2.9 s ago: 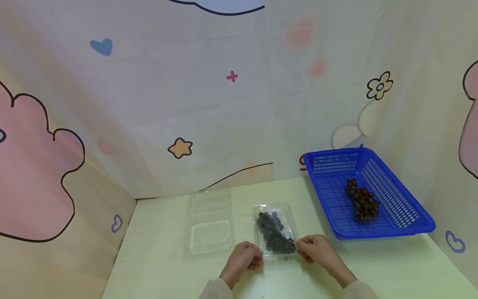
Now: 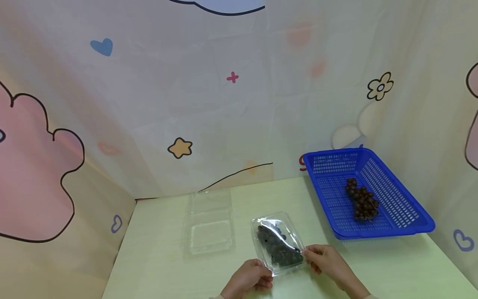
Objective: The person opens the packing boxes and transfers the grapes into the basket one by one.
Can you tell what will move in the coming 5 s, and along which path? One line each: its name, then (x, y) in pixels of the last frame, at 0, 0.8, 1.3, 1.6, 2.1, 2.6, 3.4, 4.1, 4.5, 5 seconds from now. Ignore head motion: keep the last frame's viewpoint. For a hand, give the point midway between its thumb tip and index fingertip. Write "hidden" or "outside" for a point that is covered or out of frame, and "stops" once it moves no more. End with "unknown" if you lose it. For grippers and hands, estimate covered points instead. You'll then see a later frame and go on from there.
clear plastic clamshell box of black grapes: (278, 243) (279, 244) (279, 245) (279, 245) (279, 247) (280, 249) stops
left hand: (272, 265) (280, 272) (282, 274) (277, 268) (260, 251) (249, 241) (252, 243) (253, 250) (253, 255) (254, 260)
right hand: (300, 246) (301, 240) (302, 237) (302, 237) (302, 235) (302, 234) (301, 233) (300, 232) (298, 229) (296, 225)

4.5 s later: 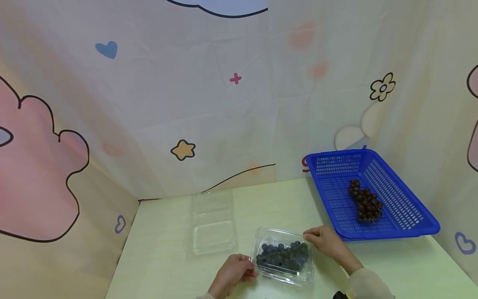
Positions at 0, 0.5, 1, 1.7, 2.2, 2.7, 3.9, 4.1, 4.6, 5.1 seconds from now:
right hand: (301, 230) (299, 226) (296, 224) (294, 221) (295, 221) (295, 221) (282, 232) (281, 234) (273, 244) (266, 252)

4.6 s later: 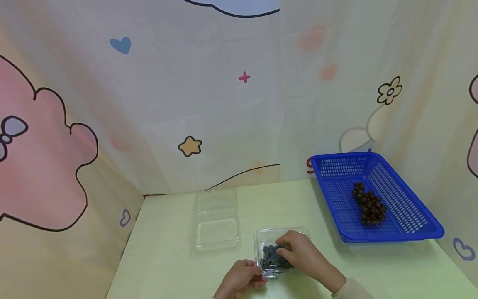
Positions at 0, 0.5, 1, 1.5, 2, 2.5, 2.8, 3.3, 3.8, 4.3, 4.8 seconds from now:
right hand: (276, 242) (269, 250) (265, 256) (263, 260) (260, 261) (259, 262) (259, 261) (261, 266) (264, 266) stops

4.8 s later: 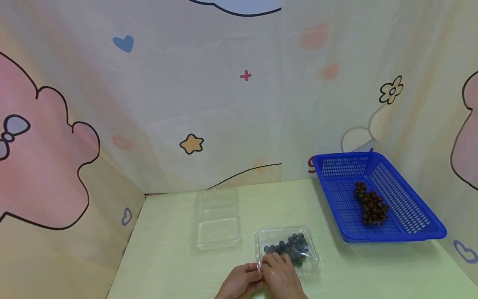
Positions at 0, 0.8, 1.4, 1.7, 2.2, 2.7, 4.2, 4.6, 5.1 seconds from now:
right hand: (266, 267) (262, 265) (264, 258) (274, 253) (282, 253) (292, 252) (300, 255) (304, 250) (307, 248)

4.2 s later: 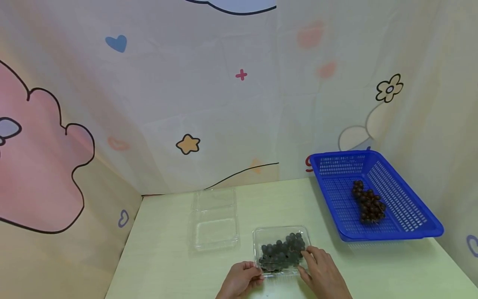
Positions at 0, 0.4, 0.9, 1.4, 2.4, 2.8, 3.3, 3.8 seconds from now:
clear plastic clamshell box of black grapes: (282, 250) (282, 249) (282, 250) (283, 248) (283, 247) (283, 244) (282, 241) (281, 237)
right hand: (298, 255) (301, 250) (305, 248) (307, 239) (307, 217) (305, 210) (305, 204) (303, 201)

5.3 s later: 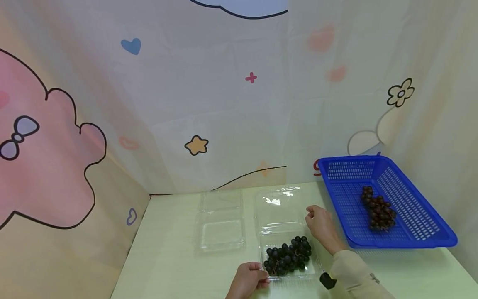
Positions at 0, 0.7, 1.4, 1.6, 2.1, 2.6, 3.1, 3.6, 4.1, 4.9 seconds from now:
left hand: (267, 263) (267, 263) (267, 262) (267, 262) (267, 262) (266, 260) (260, 248) (261, 238) (260, 237) (260, 242)
right hand: (306, 209) (309, 218) stops

